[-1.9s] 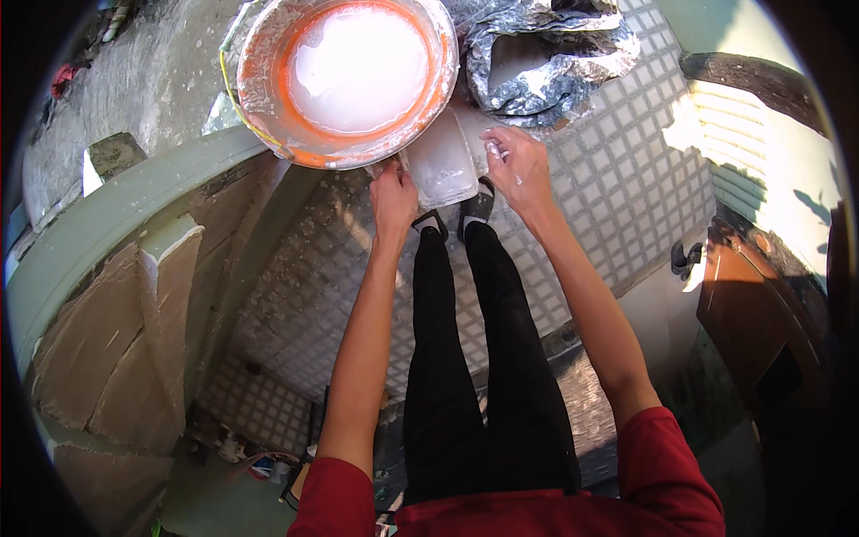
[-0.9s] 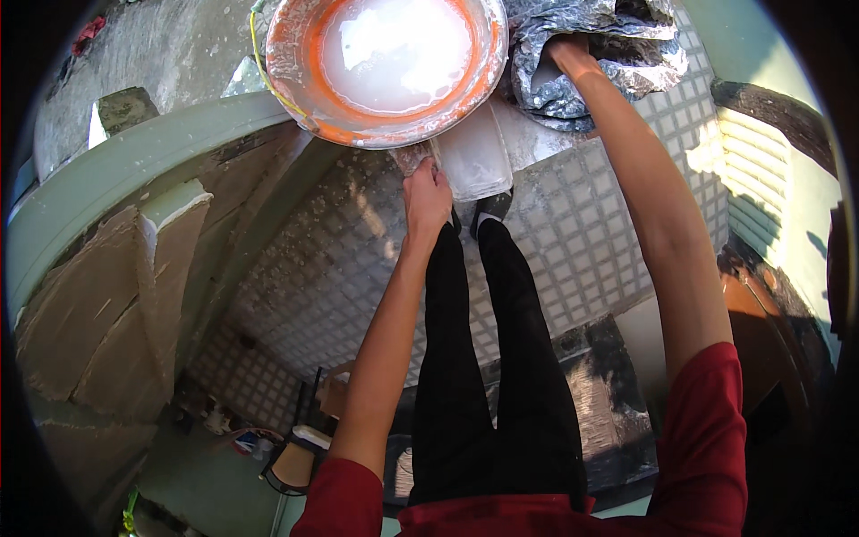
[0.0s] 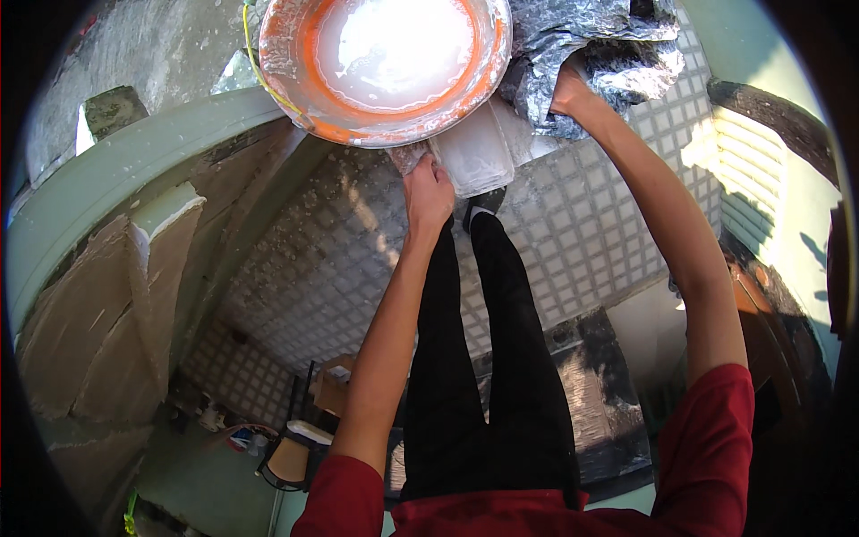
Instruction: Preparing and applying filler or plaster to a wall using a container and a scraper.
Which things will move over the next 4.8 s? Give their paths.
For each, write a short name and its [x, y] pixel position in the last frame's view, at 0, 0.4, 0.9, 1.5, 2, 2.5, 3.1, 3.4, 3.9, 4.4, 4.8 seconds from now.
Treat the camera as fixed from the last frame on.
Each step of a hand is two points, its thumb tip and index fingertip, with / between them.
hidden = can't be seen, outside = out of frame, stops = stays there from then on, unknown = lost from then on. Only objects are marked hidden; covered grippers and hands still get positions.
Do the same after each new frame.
right hand: [514, 81]/[508, 50] [522, 79]/[514, 61] [544, 45]/[544, 48] [589, 33]/[580, 34] [582, 70]/[578, 71] [481, 141]/[497, 139] [473, 129]/[488, 123] [470, 116]/[474, 107] [468, 143]/[469, 125] [492, 180]/[488, 162] [497, 173]/[493, 157]

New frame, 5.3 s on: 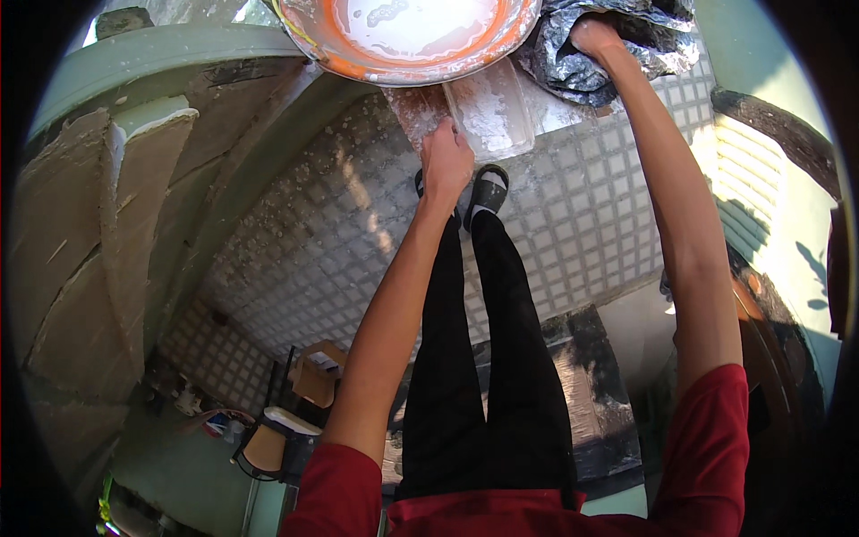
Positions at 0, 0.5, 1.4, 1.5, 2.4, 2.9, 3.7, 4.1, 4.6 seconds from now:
clear rectangular plastic container: [490, 111] [482, 112] [522, 109] [504, 110] [483, 111] stops
left hand: [459, 134]/[455, 131] [451, 135]/[446, 131] [491, 130]/[485, 126] [475, 131]/[469, 127] [453, 135]/[448, 132] [455, 135]/[449, 131] [452, 136]/[447, 132] [454, 135]/[448, 126] [452, 136]/[442, 120]
right hand: [568, 35]/[572, 19] [543, 57]/[539, 45] [626, 27]/[622, 27] [616, 25]/[611, 25] [537, 75]/[549, 77] [497, 110]/[509, 106] [536, 97]/[535, 75] [564, 42]/[570, 38] [563, 56]/[562, 50]

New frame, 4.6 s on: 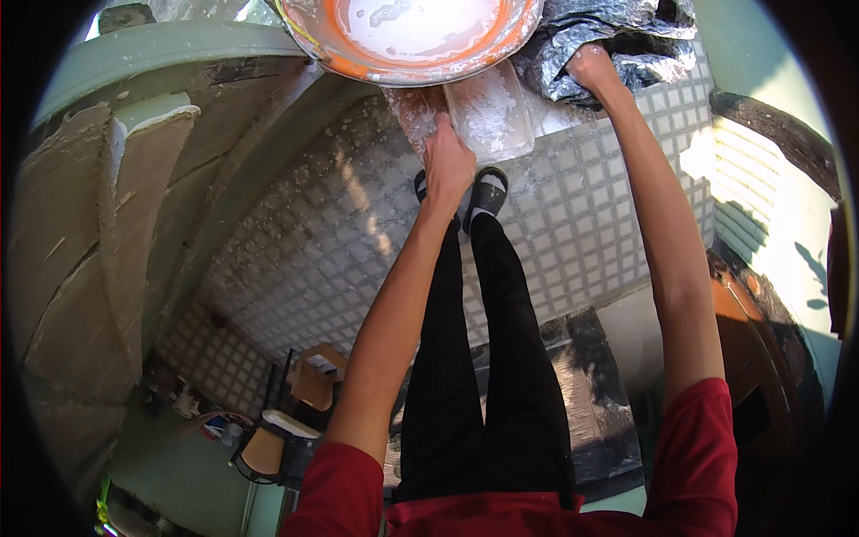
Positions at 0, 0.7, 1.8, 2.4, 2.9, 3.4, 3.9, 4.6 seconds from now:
red plastic scraper: hidden hidden hidden hidden hidden hidden [404, 4] outside
right hand: [568, 60]/[568, 54] [530, 125]/[540, 112] [410, 6]/outside [428, 30]/[431, 30] [429, 19]/[430, 13] [432, 12]/[415, 1] [410, 16]/[404, 9] outside

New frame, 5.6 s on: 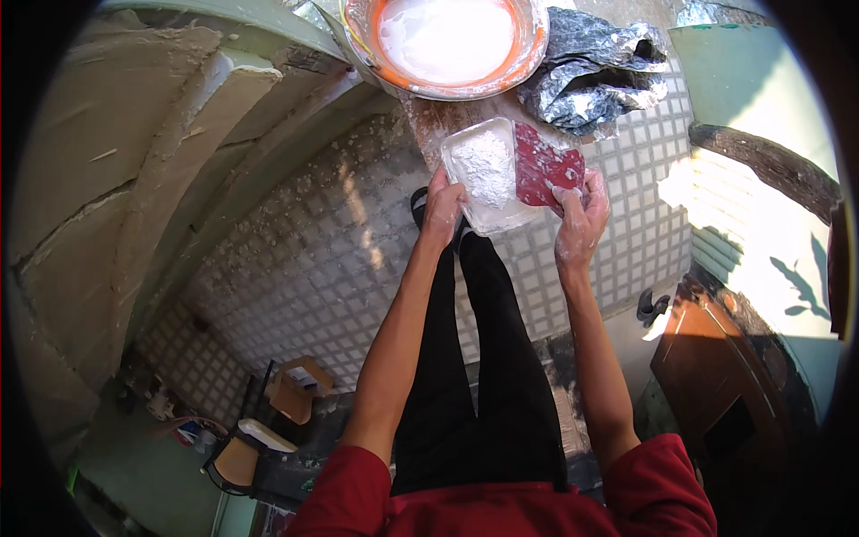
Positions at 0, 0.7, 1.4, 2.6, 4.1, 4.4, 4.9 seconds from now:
clear rectangular plastic container: [490, 175] [550, 283] outside outside outside outside [279, 526]
red plastic scraper: [546, 166] [732, 386] hidden hidden hidden hidden hidden
left hand: [463, 191]/[464, 158] [472, 271]/[519, 198] outside unknown
right hand: [560, 188]/[565, 176] [749, 409]/[803, 328] unknown

